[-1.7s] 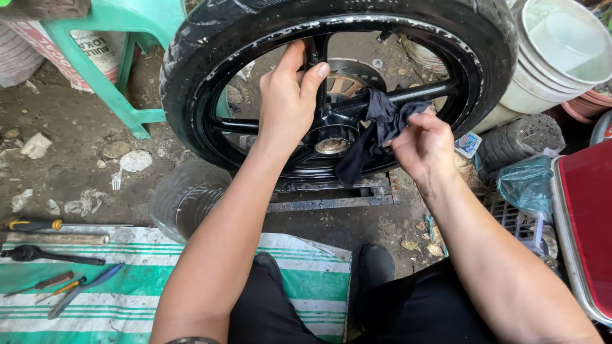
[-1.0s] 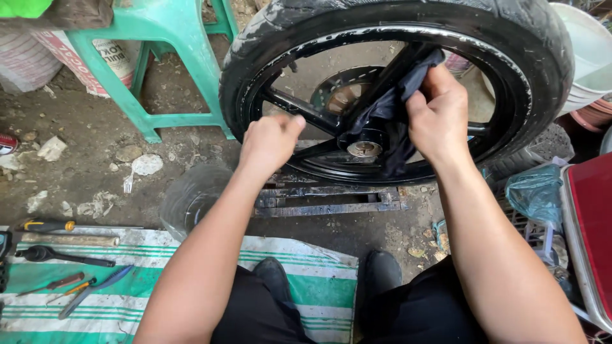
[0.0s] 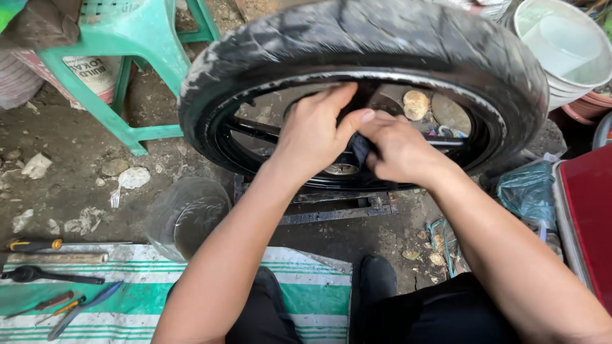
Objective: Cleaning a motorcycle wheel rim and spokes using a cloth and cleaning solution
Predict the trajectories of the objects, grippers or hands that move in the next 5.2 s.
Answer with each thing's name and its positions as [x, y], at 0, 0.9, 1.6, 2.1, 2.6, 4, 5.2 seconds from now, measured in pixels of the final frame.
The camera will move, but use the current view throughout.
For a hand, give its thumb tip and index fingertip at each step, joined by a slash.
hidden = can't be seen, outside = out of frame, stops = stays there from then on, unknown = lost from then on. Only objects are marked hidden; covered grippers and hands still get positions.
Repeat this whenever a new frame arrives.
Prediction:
black motorcycle wheel: [356, 119] [350, 126] [347, 129] [342, 128] [354, 128] [346, 130] [343, 138]
dark cleaning cloth: [361, 148] [388, 133] [364, 144] [359, 143] [360, 146] [350, 148] [356, 145]
left hand: [366, 113]/[357, 88] [350, 107]/[341, 86] [353, 111]/[348, 90] [344, 104]/[336, 83] [364, 115]/[360, 95] [357, 111]/[346, 89] [358, 109]/[346, 86]
right hand: [372, 159]/[359, 132] [402, 150]/[401, 139] [371, 148]/[362, 135] [364, 145]/[372, 130] [363, 151]/[381, 143] [357, 146]/[362, 135] [369, 153]/[359, 143]

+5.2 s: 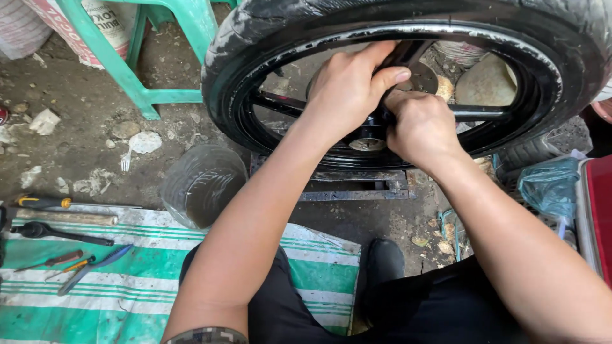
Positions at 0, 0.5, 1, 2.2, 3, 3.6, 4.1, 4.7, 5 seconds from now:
black motorcycle wheel: [381, 105] [382, 102] [388, 103] [375, 104] [368, 101] [379, 86] [379, 84] [370, 84] [370, 83]
dark cleaning cloth: [387, 117] [390, 121] [432, 172] [410, 158] [420, 155] [393, 125] [380, 125] [382, 116] [411, 147]
left hand: [403, 73]/[391, 48] [408, 86]/[396, 60] [391, 88]/[384, 69] [378, 48]/[371, 29] [367, 45]/[363, 25] [389, 131]/[386, 113] [390, 99]/[380, 98] [388, 91]/[377, 92] [397, 77]/[378, 84]
right hand: [400, 126]/[391, 115] [401, 125]/[414, 123] [456, 169]/[446, 152] [451, 162]/[443, 138] [451, 124]/[451, 120] [425, 106]/[428, 69] [402, 119]/[428, 129] [387, 157]/[367, 139] [420, 179]/[418, 167]

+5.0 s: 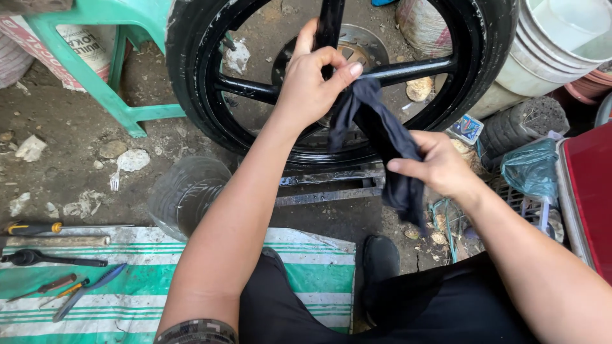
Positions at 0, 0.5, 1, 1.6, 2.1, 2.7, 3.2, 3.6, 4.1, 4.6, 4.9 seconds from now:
black motorcycle wheel: [335, 78] [338, 85] [339, 86] [338, 89] [343, 93] [342, 94] [339, 95] [346, 98] [348, 98] stops
dark cleaning cloth: [384, 139] [374, 159] [355, 131] [352, 139] [366, 149] [350, 146] [365, 149] [369, 136] [349, 132] [356, 126] [350, 128]
left hand: [358, 70]/[343, 79] [347, 70]/[335, 58] [357, 83]/[340, 69] [344, 70]/[329, 17] [339, 73]/[347, 35] [337, 76]/[347, 39] [332, 77]/[341, 40] [342, 78]/[349, 43] [346, 77]/[358, 41] [348, 72]/[358, 33] [349, 76]/[357, 40]
right hand: [395, 169]/[393, 158] [365, 171]/[366, 127] [349, 158]/[353, 126] [346, 149]/[350, 130] [358, 165]/[358, 148] [348, 148]/[351, 135] [363, 167]/[360, 142] [371, 148]/[362, 142] [365, 149]/[360, 131] [359, 152]/[372, 124] [352, 151]/[360, 139]

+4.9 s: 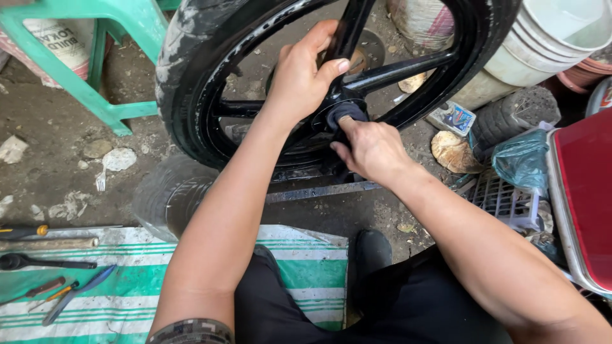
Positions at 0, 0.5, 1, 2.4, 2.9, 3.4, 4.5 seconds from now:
black motorcycle wheel: [338, 88] [338, 91] [335, 88] [331, 97] [329, 93] [343, 94] [352, 96]
dark cleaning cloth: [340, 122] [347, 122] [339, 122] [349, 140] [356, 146] [377, 131] [388, 158]
left hand: [338, 69]/[346, 31] [341, 72]/[345, 32] [334, 68]/[342, 29] [329, 72]/[337, 36] [327, 68]/[334, 31] [342, 64]/[340, 39] [286, 96]/[285, 108]
right hand: [343, 146]/[350, 134] [344, 151]/[359, 127] [346, 141]/[350, 122] [352, 152]/[347, 144] [364, 133]/[364, 136] [394, 82]/[379, 86] [395, 68]/[397, 67]

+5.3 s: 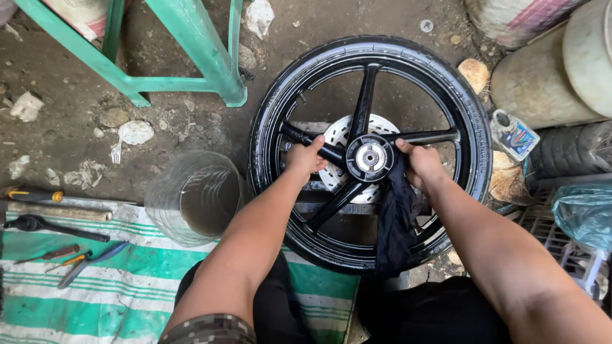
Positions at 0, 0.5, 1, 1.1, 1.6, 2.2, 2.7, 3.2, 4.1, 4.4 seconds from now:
black motorcycle wheel: [369, 155] [366, 142] stops
dark cleaning cloth: [395, 215] [411, 192] [399, 203] [399, 203] [402, 202] [404, 204] [403, 205] [407, 209] [404, 96] [242, 114]
left hand: [319, 138]/[316, 157] [323, 147]/[311, 145] [318, 174]/[311, 158] [321, 173]/[313, 155] [318, 170]/[310, 151] [319, 168]/[314, 148] [316, 169]/[312, 149] [310, 171]/[307, 151] [234, 156]/[230, 144] [153, 174]/[145, 146]
right hand: [392, 138]/[400, 142] [435, 131]/[427, 118] [393, 145]/[402, 132] [391, 145]/[396, 140] [393, 152]/[392, 145] [394, 143]/[395, 141] [393, 158]/[392, 145] [393, 149]/[400, 137] [444, 16]/[439, 38] [260, 31]/[259, 26]

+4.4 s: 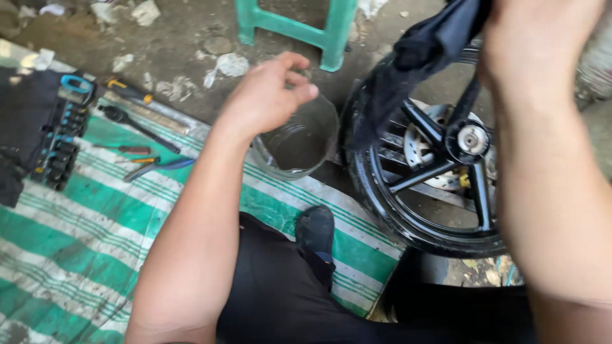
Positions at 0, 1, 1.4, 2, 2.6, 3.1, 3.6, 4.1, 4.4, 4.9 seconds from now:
dark cleaning cloth: [411, 62] [285, 153] [314, 135] [309, 110] [307, 100] [296, 138] [289, 165] [297, 131] [289, 158] [297, 113]
left hand: [307, 92]/[302, 67] [309, 153]/[306, 160] [316, 128]/[331, 120] [293, 131]/[291, 119] [278, 83]/[281, 85] [301, 94]/[310, 89] [282, 95]/[289, 93] [278, 70]/[282, 71] [284, 92]/[289, 91] [282, 79]/[287, 79]
right hand: outside [400, 121]/[396, 116] [358, 130]/[355, 114] [332, 100]/[340, 95] [330, 107]/[324, 90] [286, 171]/[280, 170] [298, 160]/[287, 164] [292, 120]/[305, 127] [302, 178]/[302, 176] [317, 101]/[316, 102]

